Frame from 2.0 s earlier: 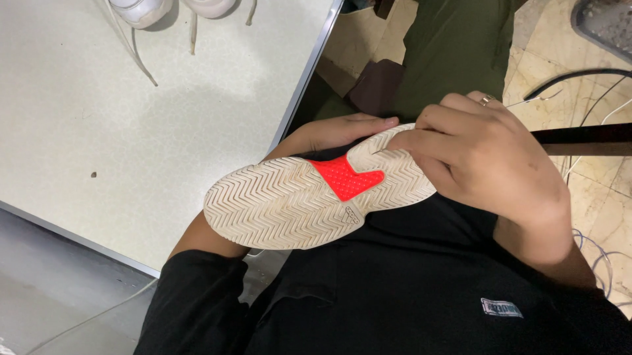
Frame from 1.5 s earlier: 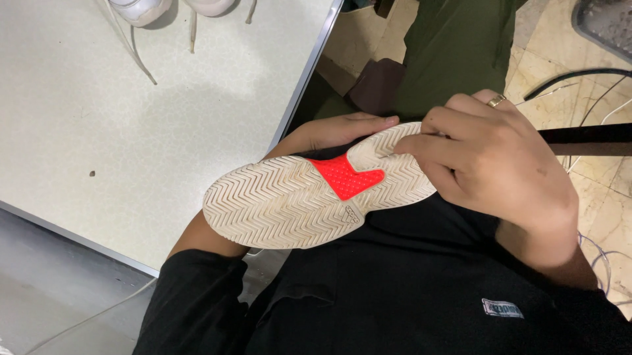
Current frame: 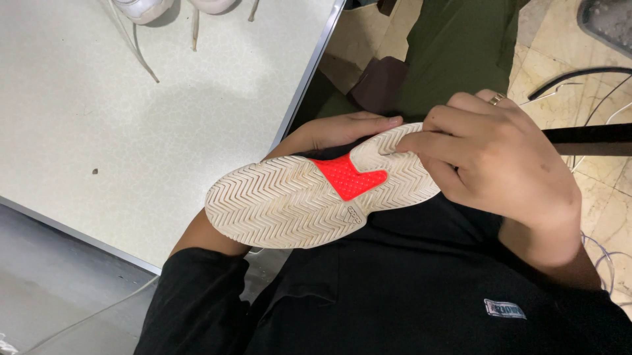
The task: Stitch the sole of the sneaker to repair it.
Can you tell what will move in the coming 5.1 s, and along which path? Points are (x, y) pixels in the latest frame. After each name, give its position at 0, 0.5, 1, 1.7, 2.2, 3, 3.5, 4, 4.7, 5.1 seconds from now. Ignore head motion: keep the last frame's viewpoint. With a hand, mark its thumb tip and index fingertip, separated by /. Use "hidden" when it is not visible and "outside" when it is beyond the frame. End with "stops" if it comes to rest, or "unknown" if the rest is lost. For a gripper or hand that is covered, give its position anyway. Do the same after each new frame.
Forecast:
thin metal stitching needle: (391, 153) (394, 155) (392, 147) (391, 147) (396, 151) (390, 148) (389, 148) (389, 139) (390, 145) (392, 138)
left hand: (401, 118)/(406, 150) (400, 118)/(409, 149) (400, 116)/(405, 150) (401, 119)/(403, 150) (401, 119)/(407, 146) (399, 116)/(394, 142) (365, 181)/(398, 126) (400, 118)/(409, 137) (400, 115)/(403, 145) (399, 113)/(408, 143)
right hand: (420, 131)/(405, 148) (426, 131)/(403, 148) (424, 131)/(412, 143) (420, 136)/(408, 143) (422, 146)/(409, 147) (421, 143)/(397, 142) (419, 141)/(398, 142) (419, 132)/(401, 132) (418, 138)/(402, 140) (421, 131)/(404, 131)

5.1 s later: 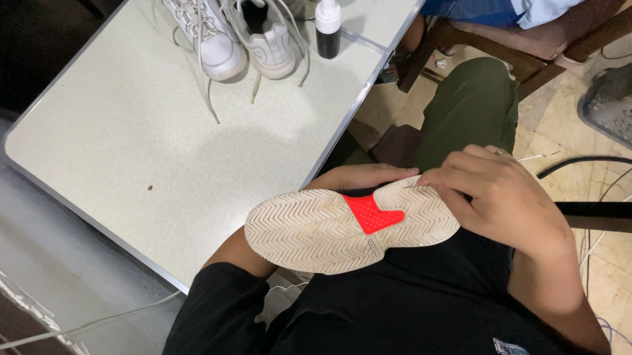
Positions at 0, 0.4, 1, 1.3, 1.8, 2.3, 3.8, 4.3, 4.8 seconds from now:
left hand: (417, 169)/(423, 196) (384, 207)/(406, 180) (386, 214)/(411, 178) (408, 181)/(417, 191) (418, 172)/(424, 200) (418, 173)/(422, 201) (397, 201)/(417, 179) (417, 171)/(416, 196) (382, 221)/(409, 174)

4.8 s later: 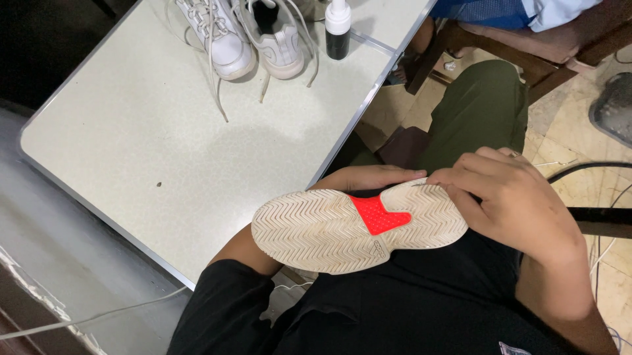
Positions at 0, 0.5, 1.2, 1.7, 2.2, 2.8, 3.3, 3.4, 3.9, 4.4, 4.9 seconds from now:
thin metal stitching needle: (422, 184) (417, 188) (419, 181) (419, 183) (412, 192) (413, 191) (415, 189) (415, 189) (415, 190) (418, 183) (413, 190)
left hand: (387, 220)/(416, 174) (408, 183)/(426, 176) (422, 169)/(428, 195) (422, 169)/(429, 193) (422, 172)/(426, 198) (421, 171)/(426, 198) (422, 171)/(429, 197) (422, 171)/(428, 197) (398, 200)/(422, 185) (409, 184)/(429, 187) (374, 227)/(416, 174)
right hand: (448, 182)/(433, 182) (440, 187)/(427, 184) (443, 180)/(430, 178) (443, 181)/(428, 180) (435, 190)/(422, 188) (437, 188)/(424, 187) (440, 188)/(424, 184) (440, 186)/(424, 185) (439, 188)/(424, 186) (440, 180)/(429, 179) (436, 189)/(424, 188)

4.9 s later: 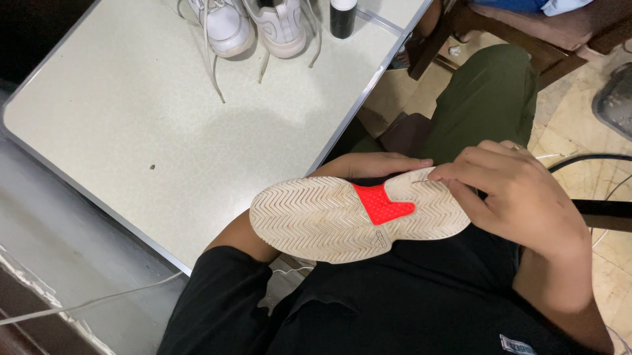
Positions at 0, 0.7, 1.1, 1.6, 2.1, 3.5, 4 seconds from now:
left hand: (377, 217)/(423, 164) (428, 166)/(426, 188) (430, 161)/(433, 191) stops

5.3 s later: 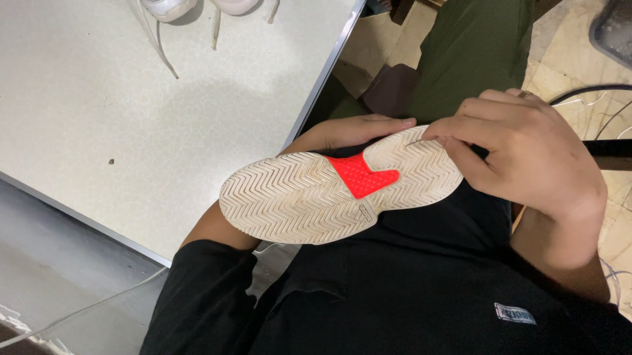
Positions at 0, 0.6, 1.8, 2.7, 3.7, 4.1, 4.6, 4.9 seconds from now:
black sneaker with cream and red sole: (342, 188) (341, 188) (332, 186) (332, 190) (332, 190) (330, 187) (327, 188) (319, 192)
thin metal stitching needle: (416, 141) (416, 140) (421, 130) (428, 134) (420, 151) (421, 141) (421, 145) (415, 139)
left hand: (414, 122)/(425, 147) (412, 121)/(424, 146) (409, 121)/(418, 146) (409, 129)/(414, 153) (411, 129)/(419, 152) (418, 128)/(421, 145) (420, 121)/(433, 129) (397, 121)/(417, 121)
right hand: (441, 131)/(432, 139) (443, 131)/(432, 135) (446, 122)/(429, 125) (450, 127)/(433, 130) (447, 141)/(429, 144) (446, 132)/(431, 138) (447, 133)/(434, 143) (444, 125)/(428, 140)

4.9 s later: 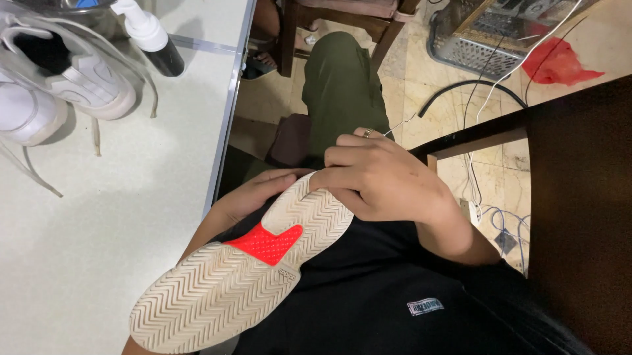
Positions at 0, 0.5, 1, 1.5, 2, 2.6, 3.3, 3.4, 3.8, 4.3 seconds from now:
black sneaker with cream and red sole: (251, 261) (235, 259) (217, 245) (140, 274) (89, 306) (46, 285) (76, 265) (81, 264) (73, 269) (81, 264)
thin metal stitching needle: (306, 194) (283, 191) (249, 171) (120, 185) (1, 234) outside outside outside outside outside
left hand: (297, 175)/(316, 168) (280, 169)/(300, 159) (246, 151)/(271, 142) (124, 169)/(164, 142) outside/(50, 187) outside outside/(18, 164) outside/(22, 165) outside/(19, 163) outside/(22, 163)
right hand: (323, 177)/(317, 191) (306, 170)/(294, 185) (269, 151)/(260, 166) (134, 156)/(131, 175) (9, 198)/(10, 219) outside outside outside outside outside

